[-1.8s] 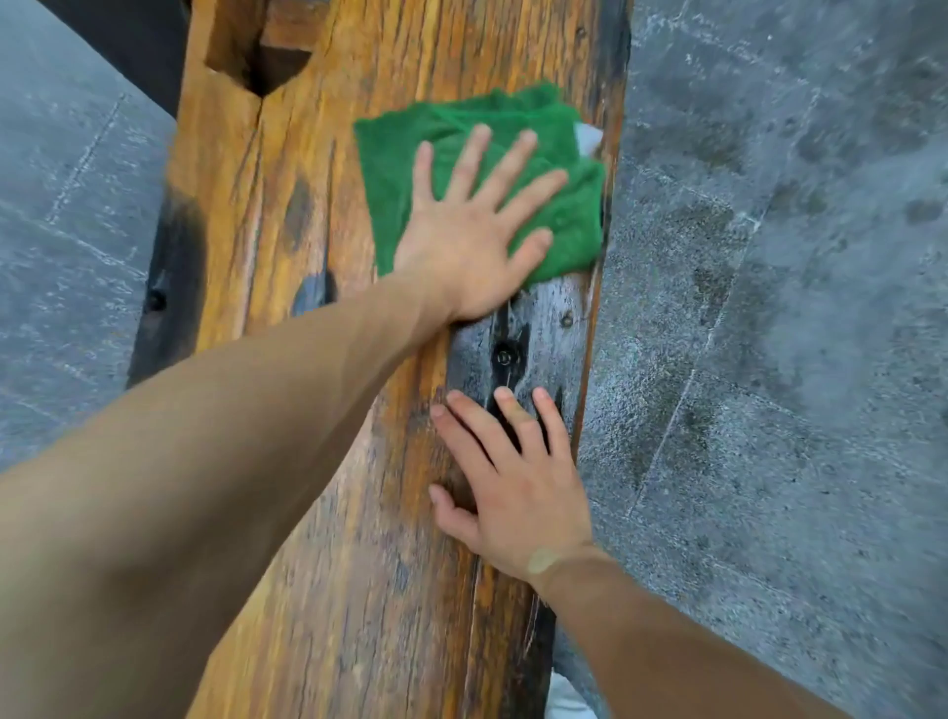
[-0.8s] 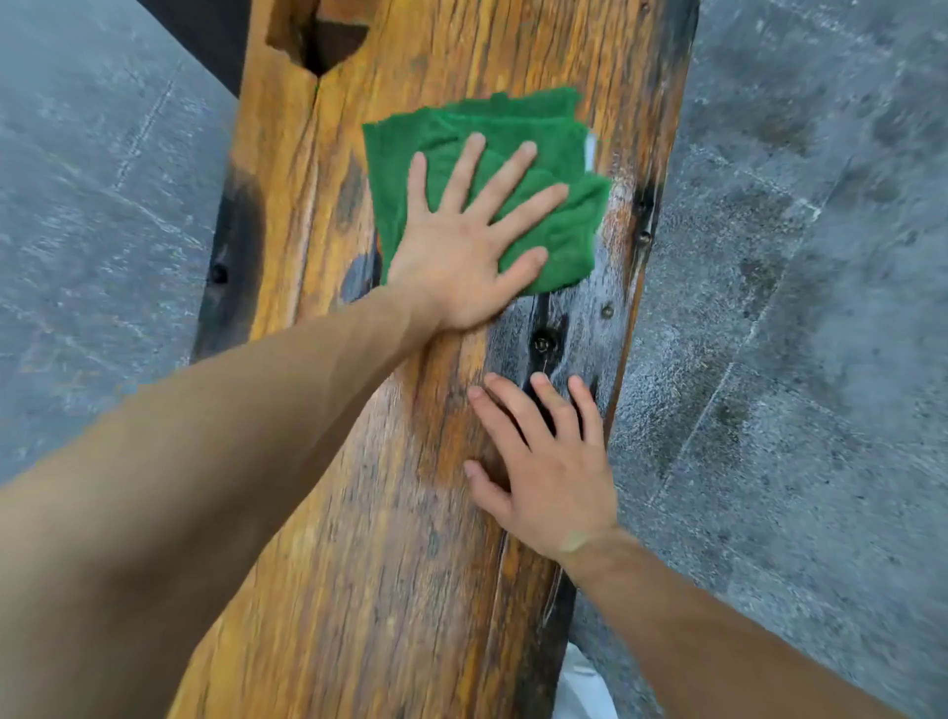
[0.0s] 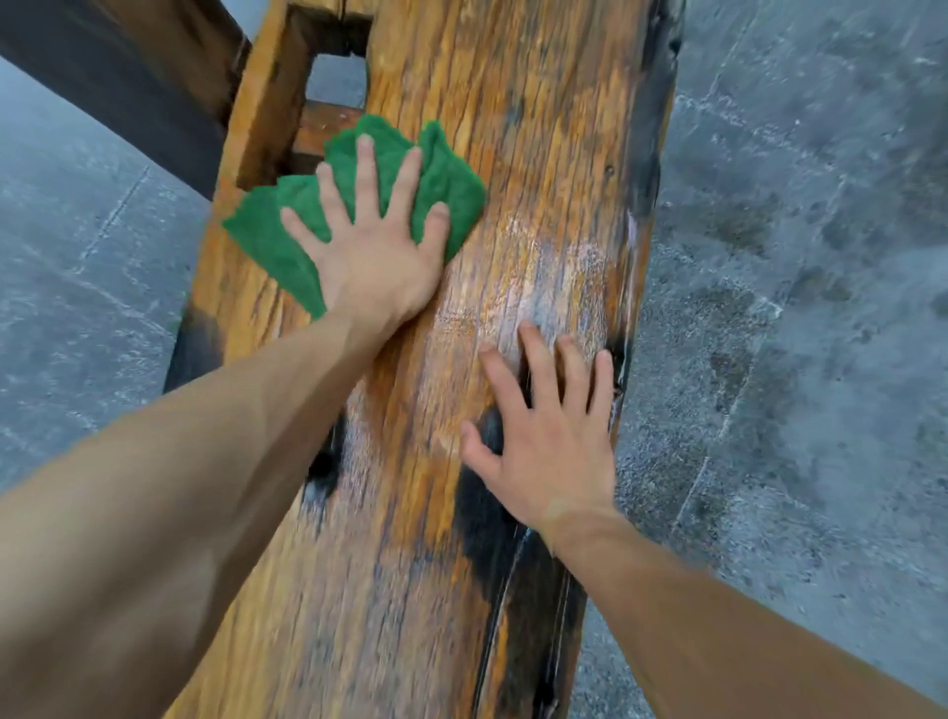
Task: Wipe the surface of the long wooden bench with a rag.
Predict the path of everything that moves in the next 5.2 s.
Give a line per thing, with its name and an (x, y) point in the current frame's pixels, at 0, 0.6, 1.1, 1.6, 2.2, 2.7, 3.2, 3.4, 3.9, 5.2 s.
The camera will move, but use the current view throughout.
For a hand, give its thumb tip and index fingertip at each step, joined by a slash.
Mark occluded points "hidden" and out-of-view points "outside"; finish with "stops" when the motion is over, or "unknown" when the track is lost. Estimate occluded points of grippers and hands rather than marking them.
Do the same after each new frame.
green cloth rag: (358, 211) (421, 154) (456, 211) (573, 242) (419, 282) (414, 143) outside (612, 37) outside outside
left hand: (452, 207)/(429, 150) (481, 181)/(485, 126) (464, 267)/(503, 220) (577, 300)/(624, 264) (437, 349)/(465, 289) (463, 167)/(449, 107) (546, 2)/outside (625, 94)/(666, 62) outside (557, 13)/outside
right hand: (475, 423)/(499, 353) (474, 423)/(497, 349) (474, 423)/(496, 351) (479, 423)/(502, 352) (479, 425)/(504, 355) (501, 325)/(513, 292) (514, 232)/(529, 192) stops

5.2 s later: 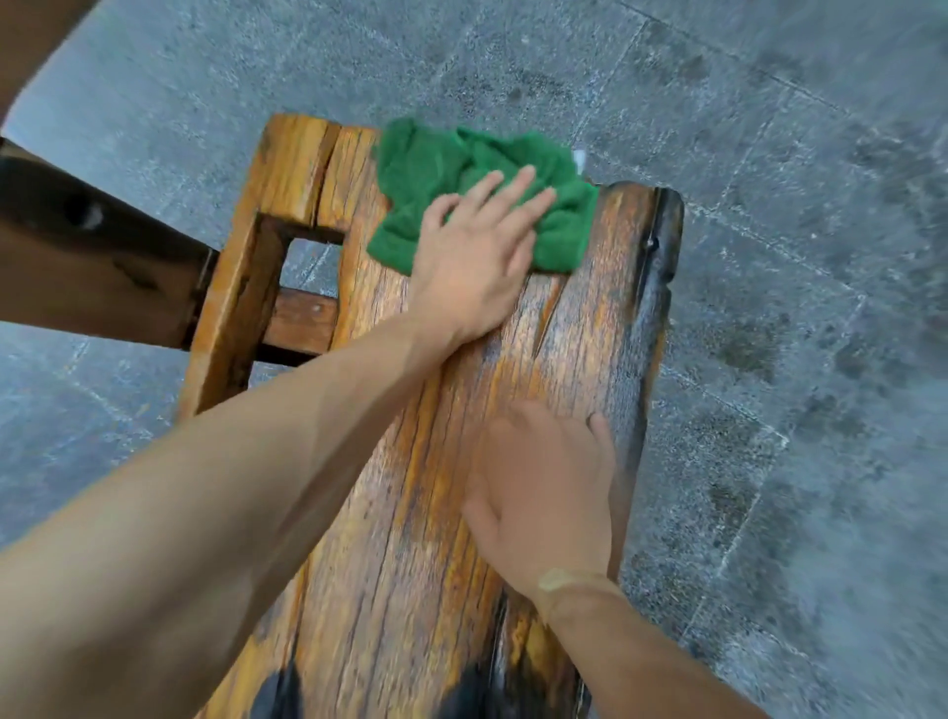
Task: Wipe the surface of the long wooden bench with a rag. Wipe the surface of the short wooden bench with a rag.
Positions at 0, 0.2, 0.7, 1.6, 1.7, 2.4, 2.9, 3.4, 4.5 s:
green cloth rag: (481, 197) (572, 268) (526, 484) (505, 466) (530, 387) (541, 325) (473, 631) hidden hidden
left hand: (539, 244)/(556, 204) (602, 319)/(633, 269) (571, 571)/(569, 467) (568, 535)/(551, 421) (577, 464)/(567, 355) (588, 422)/(570, 317) (492, 679)/(501, 605) unknown
right hand: (484, 478)/(503, 428) (497, 475)/(506, 428) (503, 461)/(505, 397) (484, 434)/(477, 367) (507, 357)/(500, 297) (524, 319)/(536, 260) (488, 691)/(499, 598) unknown

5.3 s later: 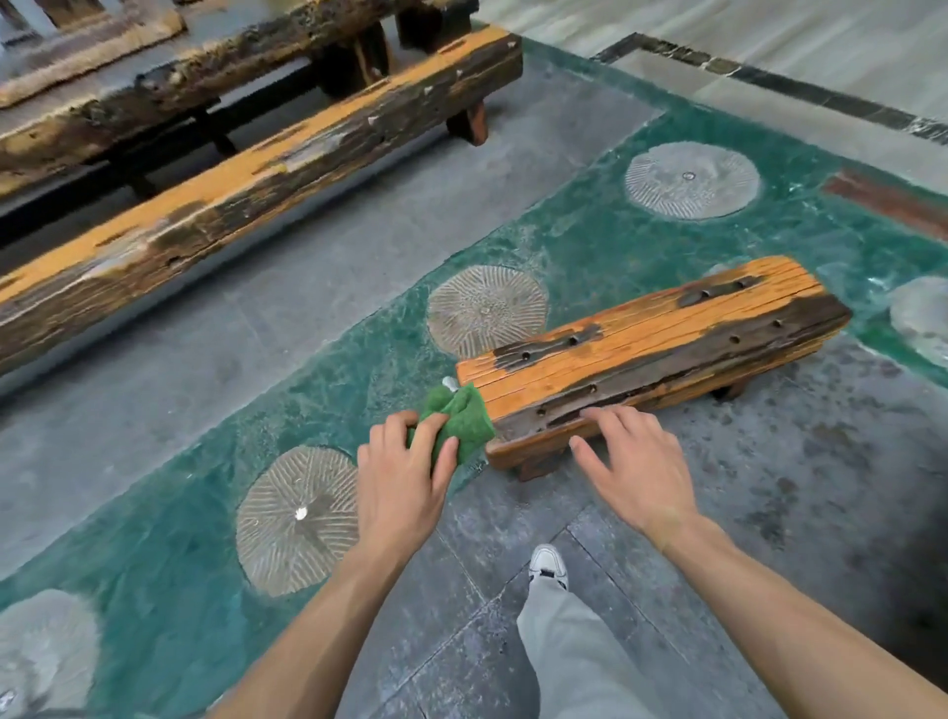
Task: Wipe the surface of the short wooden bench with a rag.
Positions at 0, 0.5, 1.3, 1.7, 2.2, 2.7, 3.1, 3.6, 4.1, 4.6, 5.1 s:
green cloth rag: (453, 421) (476, 302) (500, 372) (519, 416) (512, 360) (493, 353) (539, 406) (577, 368) (482, 392) (528, 402) (542, 350)
left hand: (447, 439)/(433, 423) (471, 305)/(464, 301) (495, 385)/(511, 373) (510, 435)/(528, 425) (523, 378)/(531, 359) (503, 367)/(511, 350) (523, 429)/(543, 421) (574, 392)/(593, 383) (461, 401)/(484, 404) (510, 423)/(532, 424) (544, 367)/(560, 356)
right hand: (577, 436)/(585, 413) (554, 343)/(570, 336) (533, 400)/(553, 392) (552, 397)/(564, 388) (555, 394)/(564, 387) (556, 401)/(574, 394) (574, 408)/(595, 406) (547, 439)/(563, 456) (558, 429)/(576, 440) (541, 432)/(564, 445) (498, 408)/(523, 402)

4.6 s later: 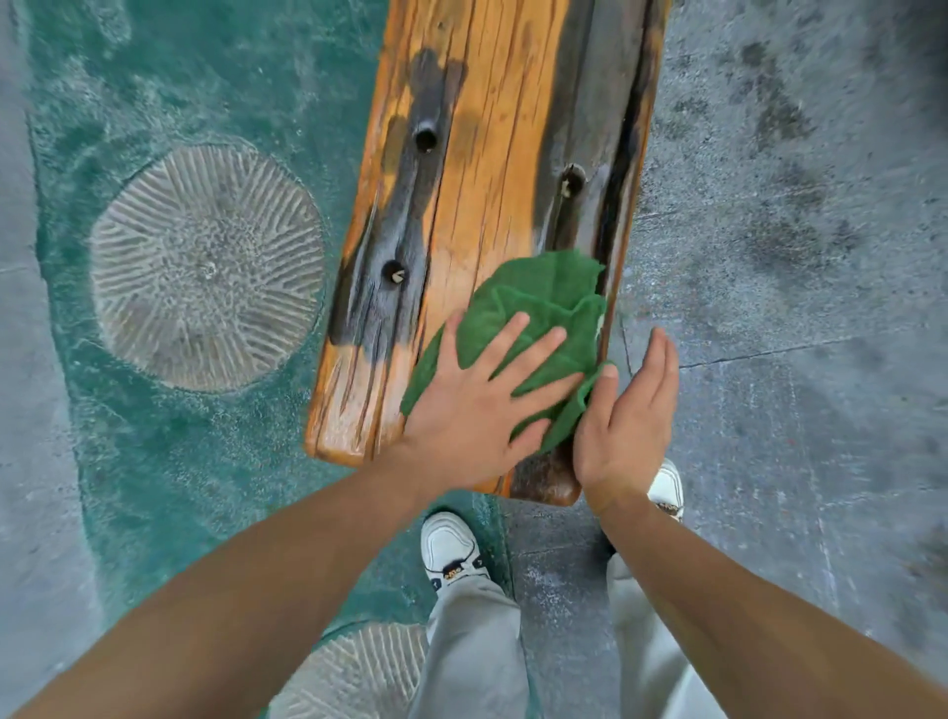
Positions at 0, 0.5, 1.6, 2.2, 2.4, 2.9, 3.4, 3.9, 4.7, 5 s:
green cloth rag: (515, 344) (413, 228) (508, 185) (574, 78) (480, 55) (528, 90) (568, 12) outside outside (472, 86)
left hand: (546, 418)/(572, 371) (459, 254)/(455, 197) (502, 262)/(534, 216) (587, 150)/(624, 112) (489, 130)/(510, 77) (524, 163)/(552, 115) (597, 93)/(613, 35) outside outside (495, 170)/(515, 113)
right hand: (619, 369)/(661, 334) (490, 419)/(506, 354) (519, 338)/(536, 276) (537, 234)/(566, 190) (537, 235)/(566, 206) (538, 232)/(567, 201) (537, 235)/(565, 202) (538, 232)/(566, 203) (537, 232)/(566, 203) (578, 160)/(616, 141)

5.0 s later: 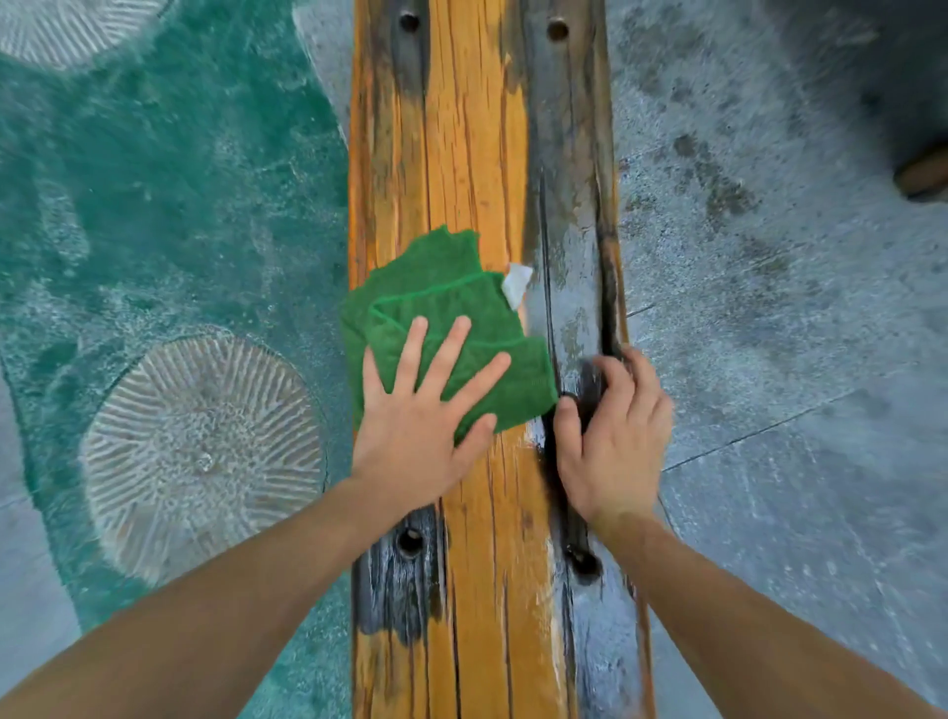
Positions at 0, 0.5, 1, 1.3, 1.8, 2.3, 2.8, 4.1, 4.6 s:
green cloth rag: (447, 338) (536, 152) (446, 274) (501, 83) (517, 120) (549, 473) (526, 342) outside outside
left hand: (489, 415)/(496, 353) (590, 204)/(594, 151) (501, 347)/(503, 287) (568, 112)/(565, 60) (542, 178)/(568, 130) (581, 529)/(604, 473) (574, 427)/(588, 372) (547, 52)/(562, 19) (536, 40)/outside
right hand: (569, 393)/(600, 359) (604, 289)/(642, 270) (575, 270)/(617, 242) (576, 268)/(617, 239) (583, 256)/(622, 229) (617, 233)/(618, 241) (621, 215)/(611, 239) (523, 183)/(627, 159) (528, 178)/(612, 148)

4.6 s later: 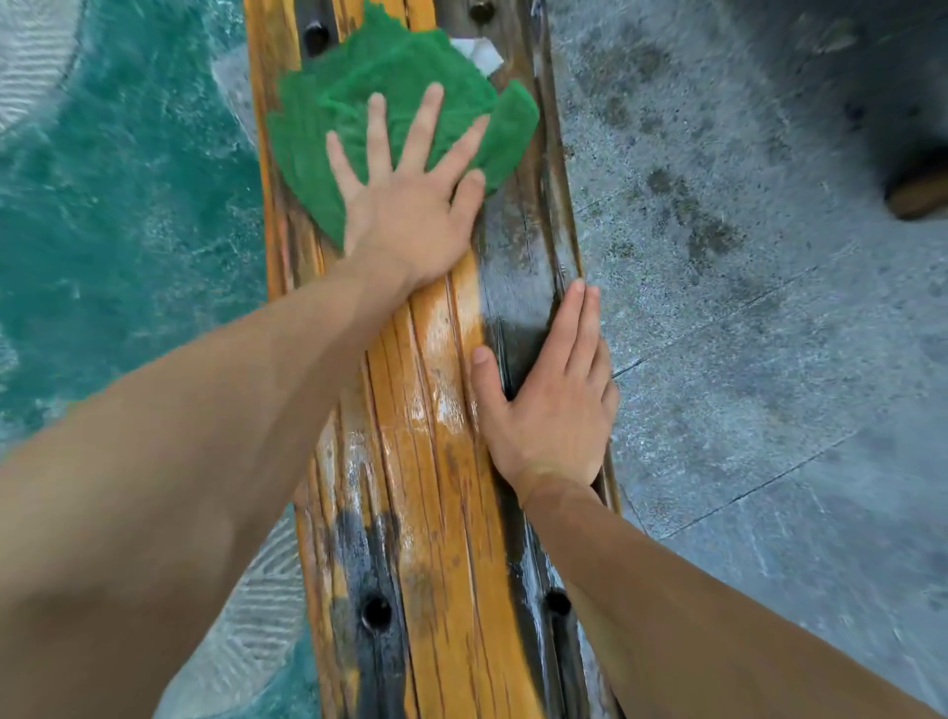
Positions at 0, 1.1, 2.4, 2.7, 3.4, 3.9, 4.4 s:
green cloth rag: (397, 126) (477, 410) outside outside (468, 49) (440, 268) (439, 206)
left hand: (475, 167)/(484, 112) (576, 524)/(581, 461) outside (503, 72)/(528, 21) (537, 144)/(563, 112) (520, 391)/(534, 339) (513, 299)/(527, 236)
right hand: (481, 346)/(579, 288) (593, 286)/(563, 293) (528, 220)/(581, 216) (528, 215)/(579, 215) (521, 197)/(582, 202) (526, 248)/(572, 216) (575, 261)/(604, 247)

